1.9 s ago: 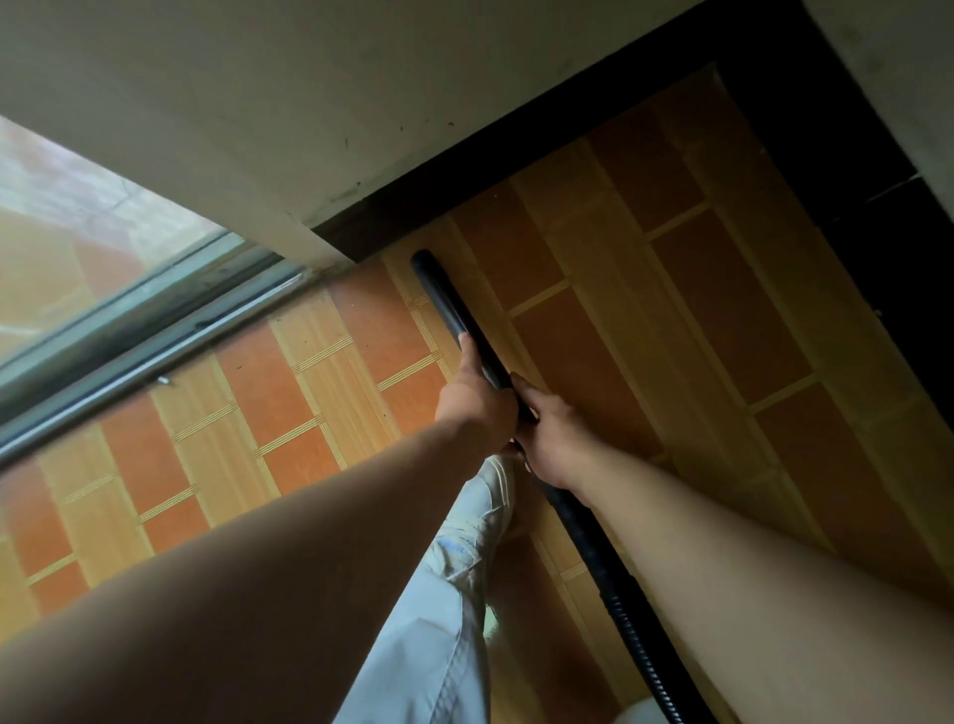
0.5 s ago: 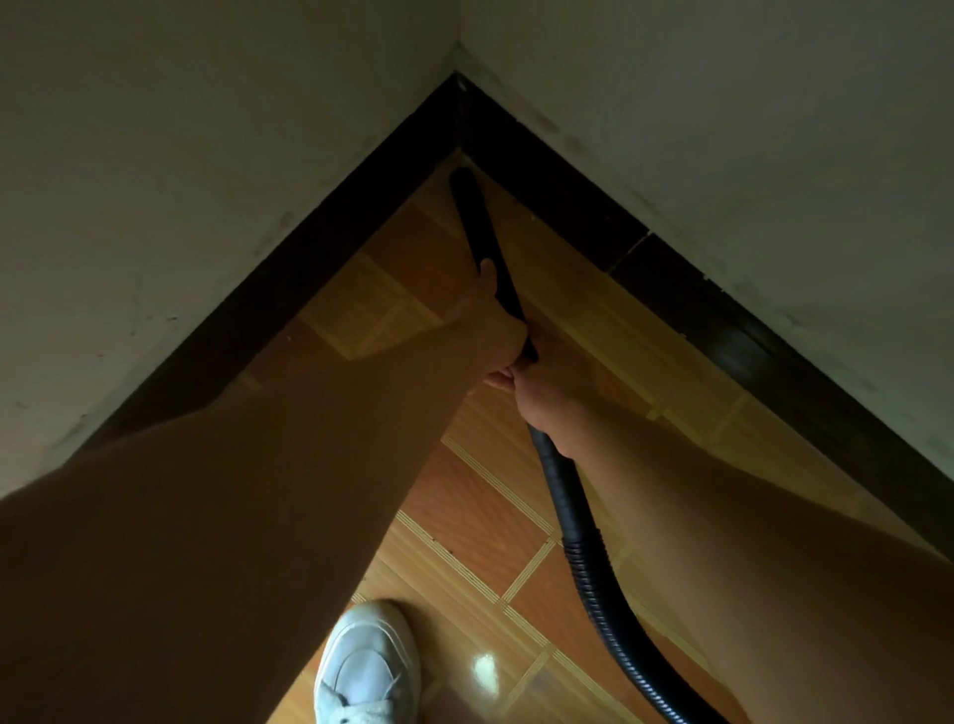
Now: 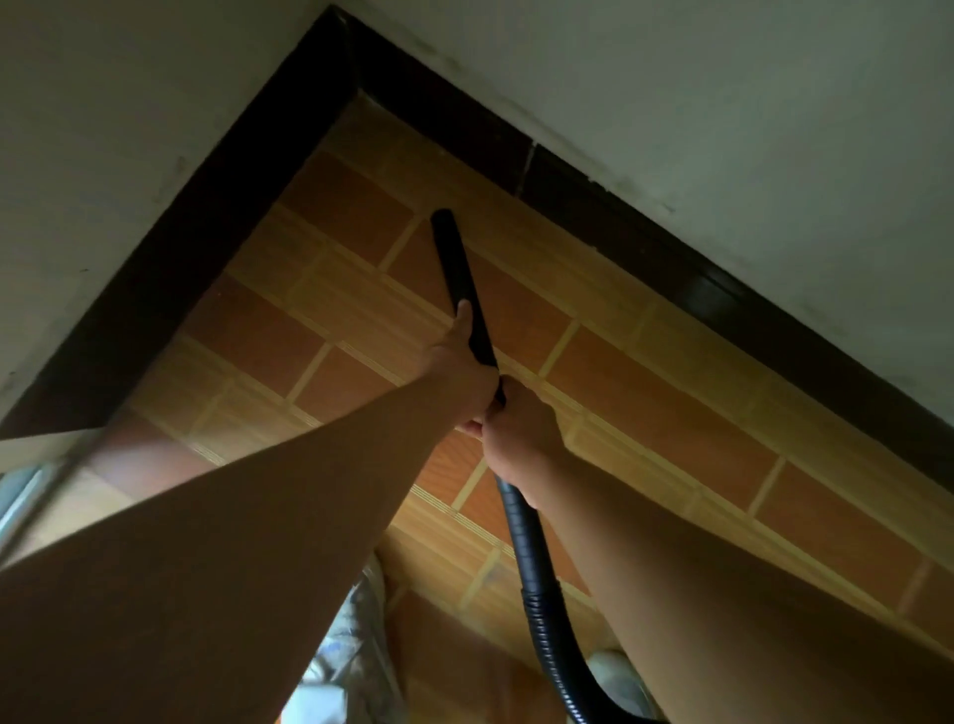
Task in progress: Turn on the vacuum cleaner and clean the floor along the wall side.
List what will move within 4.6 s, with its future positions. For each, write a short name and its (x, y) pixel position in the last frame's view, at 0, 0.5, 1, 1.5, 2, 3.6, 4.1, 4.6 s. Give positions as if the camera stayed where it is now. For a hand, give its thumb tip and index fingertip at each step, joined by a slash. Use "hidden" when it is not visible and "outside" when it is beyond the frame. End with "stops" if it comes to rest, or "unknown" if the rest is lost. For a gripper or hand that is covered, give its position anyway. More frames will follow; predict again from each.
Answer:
black vacuum hose with nozzle: (479, 336) (577, 408) (654, 439) (711, 478) (758, 525) outside outside outside
left hand: (490, 379)/(467, 300) (592, 443)/(569, 369) (658, 475)/(656, 396) (703, 511)/(715, 435) (746, 559)/(763, 484) outside outside outside
right hand: (481, 395)/(479, 392) (569, 466)/(560, 468) (638, 481)/(616, 481) (677, 525)/(665, 518) (720, 579)/(700, 563) (940, 717)/(918, 703) outside outside

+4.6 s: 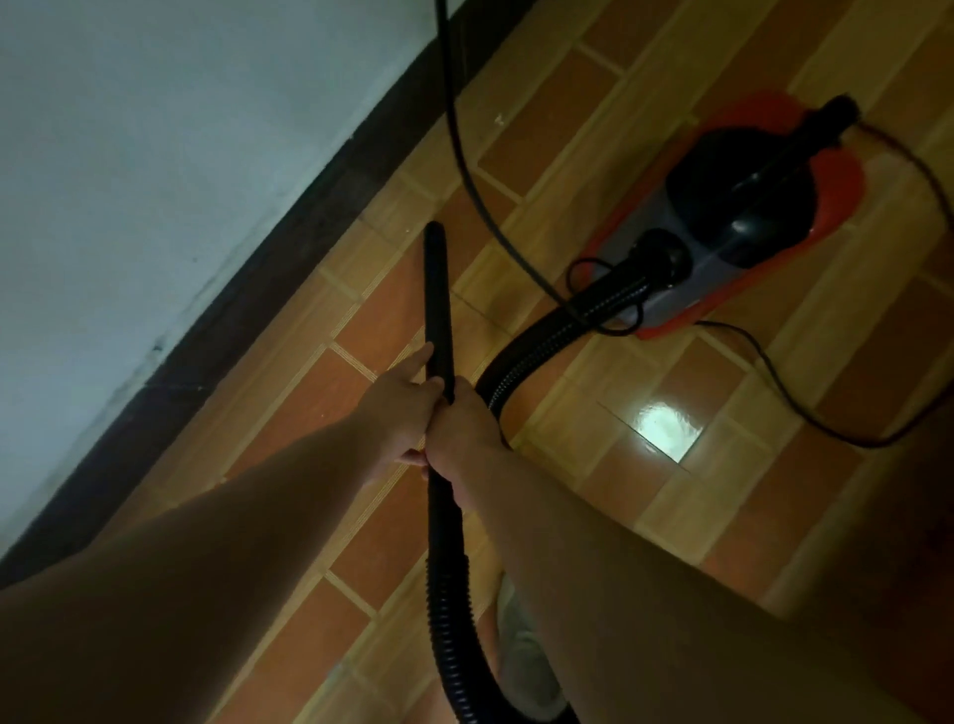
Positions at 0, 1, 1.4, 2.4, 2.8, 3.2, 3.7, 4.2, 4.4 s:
black vacuum hose with nozzle: (441, 363) (387, 521) hidden hidden hidden hidden hidden outside outside
left hand: (439, 377)/(432, 342) outside/(488, 631) unknown
right hand: (434, 392)/(439, 381) outside unknown

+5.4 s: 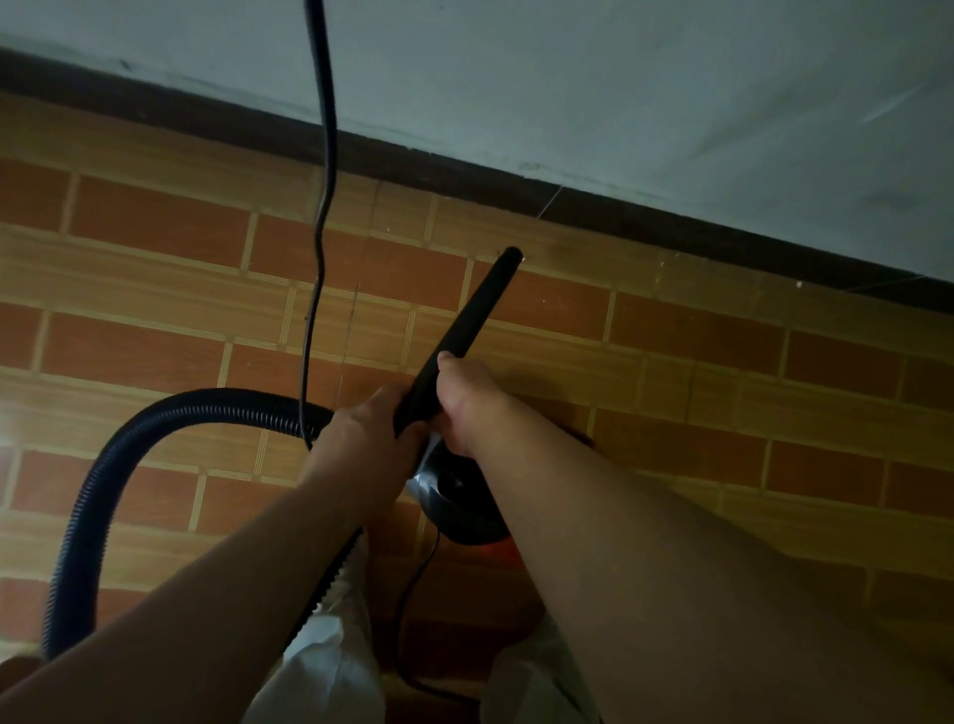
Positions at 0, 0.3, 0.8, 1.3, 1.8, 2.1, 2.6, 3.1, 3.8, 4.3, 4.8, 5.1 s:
black vacuum hose with nozzle: (453, 346) (454, 338) (441, 330) (550, 339) (703, 337) (727, 330) (697, 334) (688, 338) (717, 328) (773, 338) (788, 340) (800, 346)
left hand: (422, 417)/(419, 383) (425, 403)/(426, 396) (415, 388)/(414, 388) (523, 404)/(517, 406) (706, 402)/(701, 407) (730, 396)/(730, 401) (701, 399)/(697, 402) (686, 418)/(684, 372) (714, 401)/(712, 363) (770, 411)/(768, 377) (784, 419)/(784, 382) (809, 426)/(801, 394)
right hand: (440, 355)/(430, 379) (428, 357)/(439, 365) (415, 349)/(432, 361) (515, 360)/(541, 355) (667, 354)/(678, 339) (697, 349)/(710, 326) (671, 354)/(685, 330) (673, 350)/(680, 332) (707, 345)/(709, 323) (759, 355)/(761, 332) (772, 362)/(771, 334) (785, 368)/(779, 340)

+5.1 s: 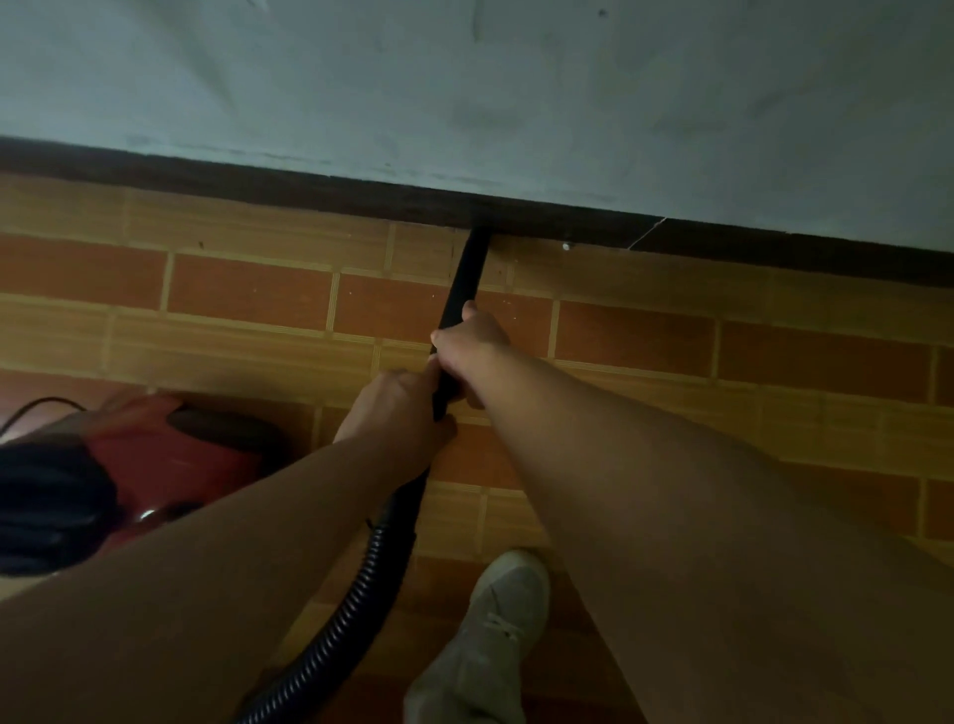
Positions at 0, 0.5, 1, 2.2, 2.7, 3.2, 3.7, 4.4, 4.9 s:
black vacuum hose with nozzle: (453, 313) (445, 307) (456, 295) (523, 319) (500, 311) (562, 322) (660, 334) (716, 355) (760, 361)
left hand: (446, 410)/(450, 371) (433, 402)/(438, 358) (435, 388)/(441, 350) (505, 409)/(513, 363) (483, 397)/(487, 350) (550, 417)/(553, 371) (652, 428)/(652, 378) (731, 456)/(717, 404) (774, 464)/(780, 412)
right hand: (442, 341)/(464, 309) (431, 335)/(457, 304) (436, 317)/(476, 286) (504, 340)/(543, 309) (481, 331)/(520, 302) (540, 345)/(574, 312) (644, 358)/(665, 324) (698, 375)/(711, 334) (736, 384)/(748, 341)

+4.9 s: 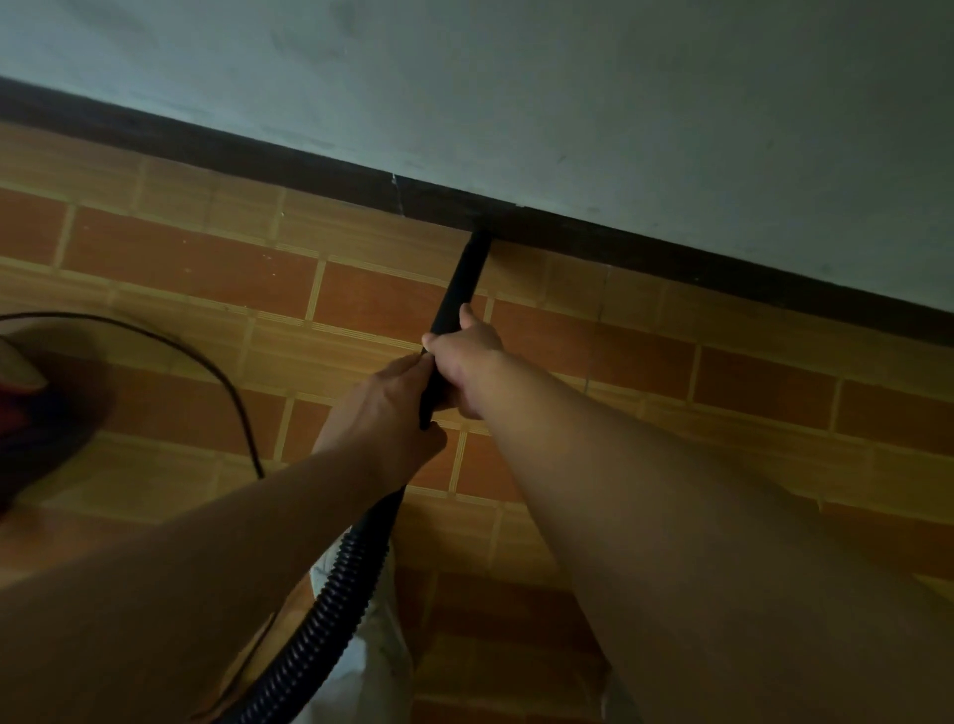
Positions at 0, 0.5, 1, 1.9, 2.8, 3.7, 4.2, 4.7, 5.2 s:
black vacuum hose with nozzle: (446, 322) (500, 339) (616, 357) (792, 392) (909, 416) (949, 417) outside outside outside
left hand: (429, 426)/(445, 373) (492, 447)/(510, 389) (602, 460)/(621, 399) (773, 480)/(798, 427) (888, 494)/(915, 435) (937, 492)/outside (949, 508)/outside outside outside
right hand: (425, 345)/(467, 308) (475, 360)/(511, 322) (589, 379)/(617, 345) (761, 405)/(781, 378) (880, 424)/(892, 401) (923, 426)/(926, 401) (926, 435)/(929, 410) outside outside

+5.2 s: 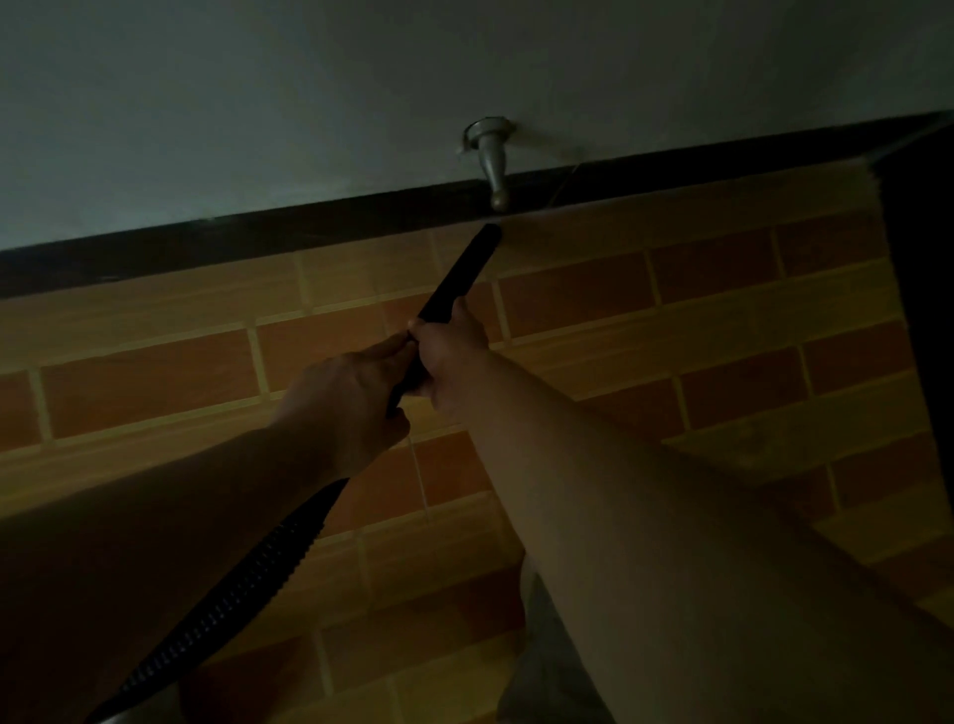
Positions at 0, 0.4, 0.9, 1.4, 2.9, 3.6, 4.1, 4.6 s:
black vacuum hose with nozzle: (435, 311) (498, 295) (553, 280) (594, 270) (705, 244) (601, 282) (492, 337) (426, 337)
left hand: (401, 408)/(429, 335) (463, 385)/(491, 320) (522, 358)/(545, 293) (562, 344)/(583, 284) (685, 311)/(708, 259) (591, 369)/(604, 301) (528, 413)/(508, 352) (386, 383)/(418, 298)
right hand: (406, 329)/(453, 295) (468, 314)/(508, 285) (521, 291)/(559, 267) (563, 281)/(594, 259) (668, 250)/(691, 238) (574, 298)/(601, 264) (479, 356)/(493, 306) (419, 358)/(419, 320)

